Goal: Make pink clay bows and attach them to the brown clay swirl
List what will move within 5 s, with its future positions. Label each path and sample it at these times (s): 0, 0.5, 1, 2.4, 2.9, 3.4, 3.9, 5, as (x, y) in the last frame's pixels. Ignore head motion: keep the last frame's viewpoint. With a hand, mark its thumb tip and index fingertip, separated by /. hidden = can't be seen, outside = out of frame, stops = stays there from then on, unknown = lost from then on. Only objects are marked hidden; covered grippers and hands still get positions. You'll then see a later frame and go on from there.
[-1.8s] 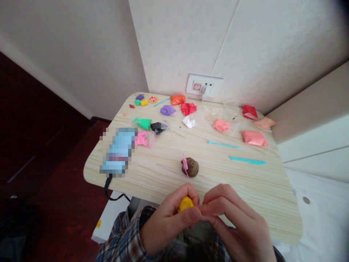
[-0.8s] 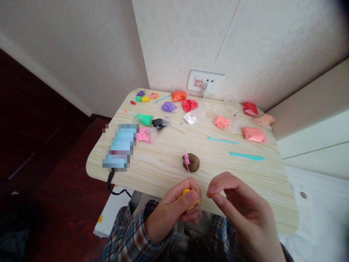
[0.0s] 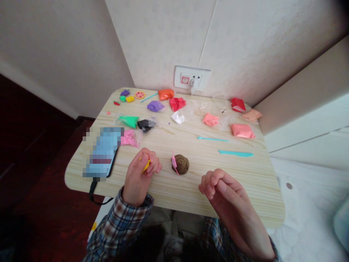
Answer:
yellow clay lump: (146, 164) (147, 157) (150, 158) (165, 205) (164, 204) (154, 189) (149, 170) (151, 158)
tiny yellow clay bit: hidden hidden hidden hidden (193, 208) (204, 188) hidden (188, 162)
left hand: (150, 152)/(151, 166) (152, 148)/(154, 161) (157, 152)/(159, 162) (195, 208)/(183, 214) (193, 205)/(182, 212) (169, 181)/(172, 185) (160, 164)/(157, 171) (160, 155)/(158, 164)
right hand: (215, 181)/(211, 190) (207, 171)/(205, 180) (195, 165)/(193, 165) (204, 211)/(195, 220) (200, 205)/(195, 210) (212, 193)/(203, 192) (207, 179)/(205, 187) (191, 161)/(191, 163)

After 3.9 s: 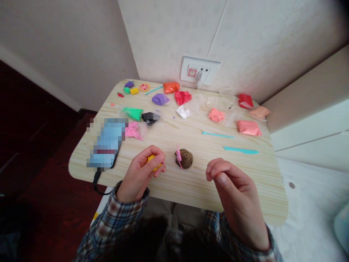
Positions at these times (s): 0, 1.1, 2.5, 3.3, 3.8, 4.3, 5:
yellow clay lump: (154, 162) (156, 150) (157, 148) (156, 148) (157, 148) (157, 148) (157, 155)
left hand: (166, 156)/(162, 162) (165, 148)/(163, 156) (164, 146)/(162, 154) (164, 145)/(162, 153) (164, 145)/(162, 152) (164, 145)/(162, 153) (167, 155)/(166, 164)
right hand: (214, 173)/(211, 180) (195, 155)/(195, 157) (202, 156)/(200, 153) (208, 166)/(199, 155) (209, 160)/(203, 155) (202, 164)/(193, 155) (209, 168)/(201, 162)

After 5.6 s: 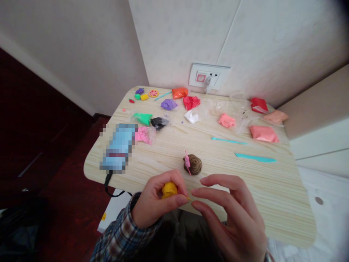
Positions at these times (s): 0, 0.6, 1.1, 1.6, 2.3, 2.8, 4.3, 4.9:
yellow clay lump: (170, 191) (176, 195) (165, 175) (164, 170) (175, 180) (169, 187) (158, 167) (161, 166)
tiny yellow clay bit: (190, 202) (199, 207) (232, 172) (219, 174) (202, 177) (197, 184) hidden hidden
left hand: (190, 197)/(183, 200) (200, 204)/(189, 206) (178, 176)/(174, 181) (177, 168)/(172, 174) (193, 176)/(193, 181) (193, 181)/(197, 184) (168, 162)/(170, 164) (169, 163)/(173, 165)
right hand: (199, 198)/(192, 195) (203, 202)/(197, 205) (232, 169)/(220, 172) (226, 166)/(218, 171) (205, 179)/(201, 178) (201, 186)/(196, 185) (209, 169)/(211, 172) (208, 170)/(205, 170)

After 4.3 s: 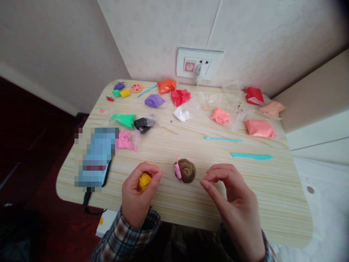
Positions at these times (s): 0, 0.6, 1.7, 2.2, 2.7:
brown clay swirl with pink bow: (185, 170) (185, 170) (181, 174) (182, 181) (182, 181)
left hand: (156, 173)/(158, 176) (157, 175)/(161, 178) (163, 175)/(164, 180) unknown
right hand: (203, 180)/(206, 184) (202, 178)/(199, 178) (198, 176)/(193, 173) (202, 177)/(197, 173) (200, 189)/(195, 173)

